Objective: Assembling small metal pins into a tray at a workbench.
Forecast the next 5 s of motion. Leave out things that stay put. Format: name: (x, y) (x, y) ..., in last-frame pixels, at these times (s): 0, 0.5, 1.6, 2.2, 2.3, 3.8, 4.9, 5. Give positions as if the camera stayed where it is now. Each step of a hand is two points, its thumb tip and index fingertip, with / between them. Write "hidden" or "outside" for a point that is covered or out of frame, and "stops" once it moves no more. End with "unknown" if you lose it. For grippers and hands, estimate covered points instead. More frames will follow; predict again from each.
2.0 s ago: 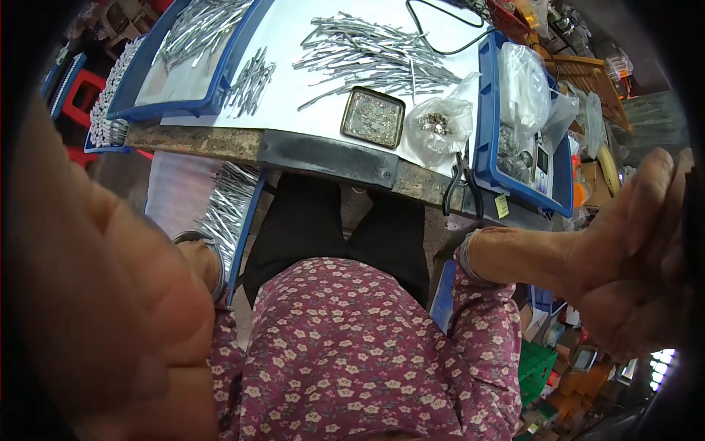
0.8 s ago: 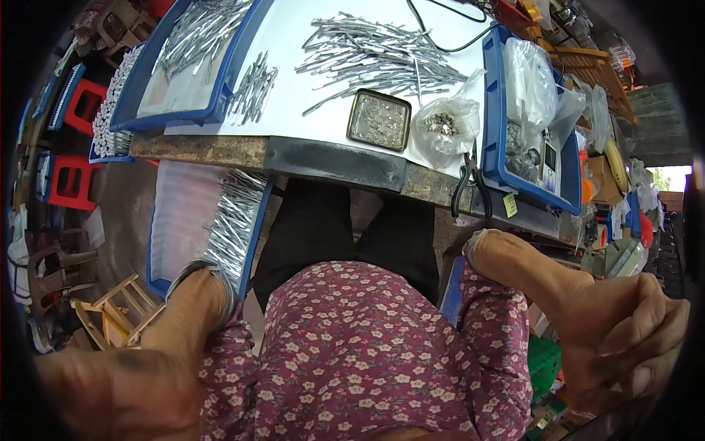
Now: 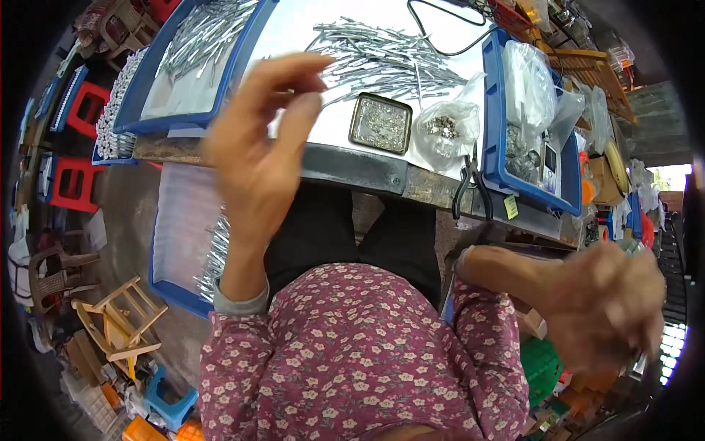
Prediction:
thin silver metal strip: (335, 99) (335, 99) (322, 80) (328, 81) (331, 88) (350, 102) (358, 117) (358, 118)
left hand: (307, 97)/(323, 65) (325, 103)/(323, 100) (321, 95)/(318, 90) (329, 98)/(329, 97) (336, 103)/(337, 103) (365, 118)/(365, 109) (371, 128)/(372, 126) (370, 129)/(371, 127)
right hand: (599, 377)/(642, 350) (447, 166)/(443, 157) (387, 132)/(390, 126) (387, 134)/(391, 125) (387, 128)/(392, 125) (372, 130)/(373, 126) (382, 128)/(380, 119) (381, 129)/(382, 120)

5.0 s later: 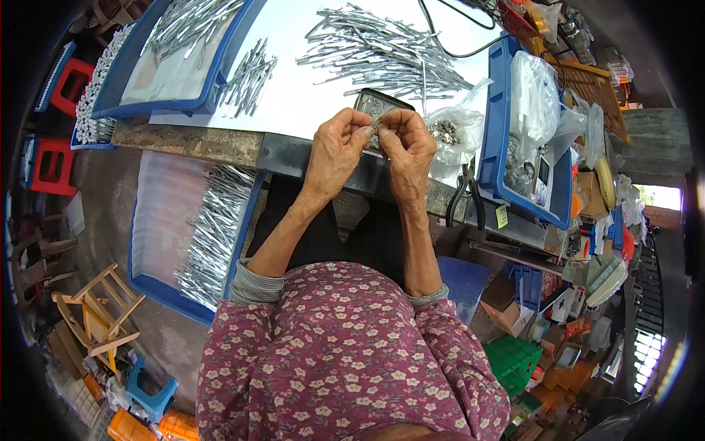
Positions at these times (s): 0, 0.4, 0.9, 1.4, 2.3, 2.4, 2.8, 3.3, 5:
left hand: (372, 129)/(372, 125) (368, 132)/(367, 131) (369, 136)/(367, 133) (371, 138)/(369, 135) (365, 131)/(366, 131) (365, 135)/(367, 133) (363, 140)/(366, 136) (362, 141)/(366, 134) (369, 140)/(373, 138)
right hand: (383, 130)/(384, 120) (382, 131)/(388, 125) (380, 131)/(387, 128) (380, 132)/(391, 130) (458, 136)/(456, 130) (448, 140)/(447, 134) (436, 134)/(439, 131) (445, 133)/(448, 132) (381, 138)/(395, 122)

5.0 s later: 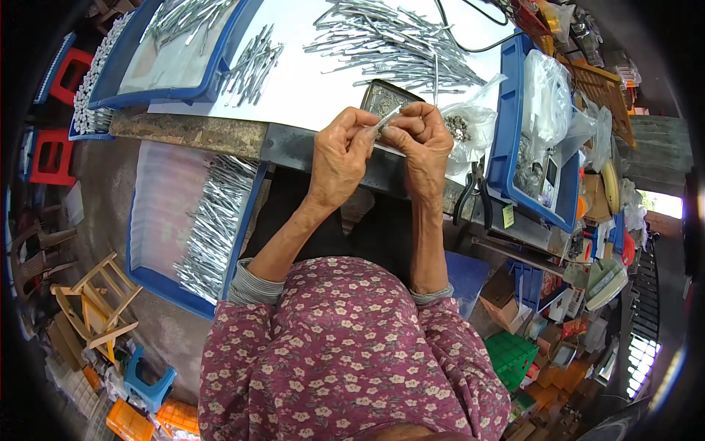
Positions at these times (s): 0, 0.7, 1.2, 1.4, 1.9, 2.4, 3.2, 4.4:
right hand: (388, 129)/(403, 113) (390, 126)/(401, 107) (392, 123)/(391, 110) (387, 122)/(390, 111) (392, 125)/(398, 111) (389, 124)/(387, 124) (402, 116)/(388, 112) (399, 112)/(402, 100)

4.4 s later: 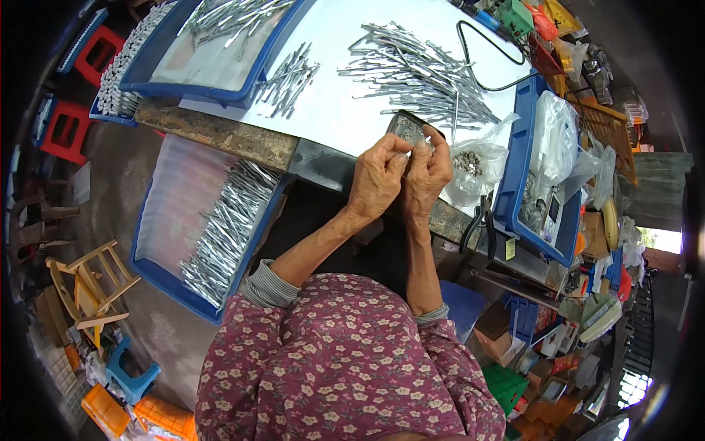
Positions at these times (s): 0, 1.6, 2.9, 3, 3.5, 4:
thin silver metal strip: (411, 152) (312, 82) stops
thin silver metal strip: hidden (351, 45) (372, 155) (375, 158) (385, 162) (389, 155)
left hand: (403, 155)/(408, 153) (355, 71)/(354, 64) (370, 159)/(367, 147) (370, 162)/(367, 150) (380, 143)/(382, 146) (396, 143)/(406, 146)
right hand: (422, 143)/(425, 132) (420, 164)/(423, 151) (414, 147)/(419, 148) (414, 146)/(420, 147) (419, 145)/(422, 145) (420, 144)/(422, 146)

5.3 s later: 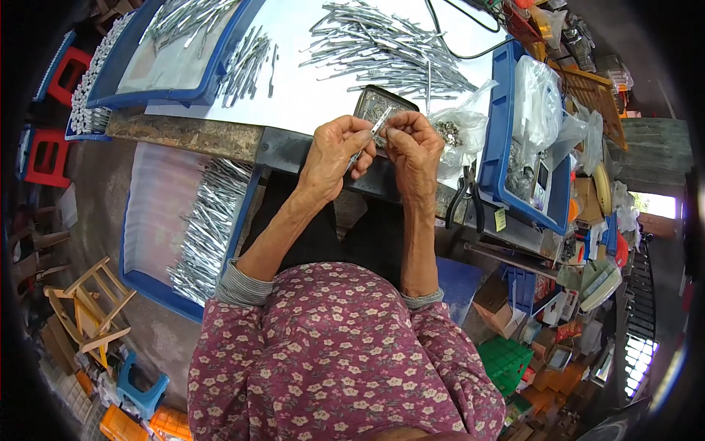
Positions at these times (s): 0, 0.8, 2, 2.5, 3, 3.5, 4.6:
right hand: (393, 129)/(392, 122) (385, 134)/(389, 132) (403, 134)/(406, 123) (398, 132)/(404, 119) (389, 132)/(398, 118) (387, 133)/(396, 121) (445, 138)/(447, 136)

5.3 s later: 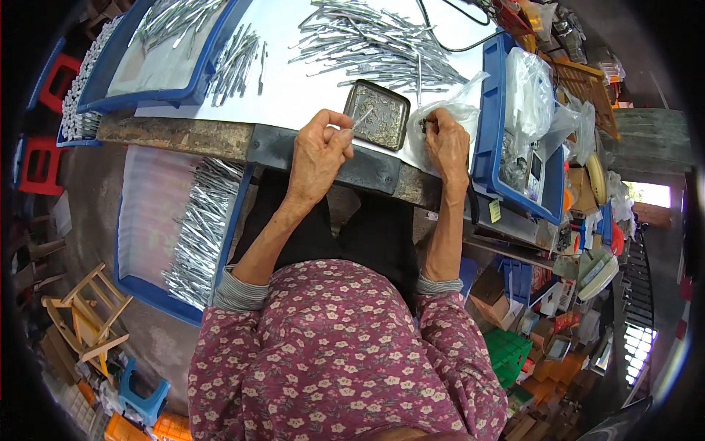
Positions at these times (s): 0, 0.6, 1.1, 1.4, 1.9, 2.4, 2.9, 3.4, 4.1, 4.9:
right hand: (433, 124)/(435, 122) (435, 124)/(437, 123) (367, 133)/(372, 126) (365, 134)/(369, 128) (365, 135)/(371, 127) (371, 137)/(382, 126) (371, 136)/(384, 122) (369, 130)/(381, 119) (380, 124)/(376, 116) (373, 127)/(388, 109)

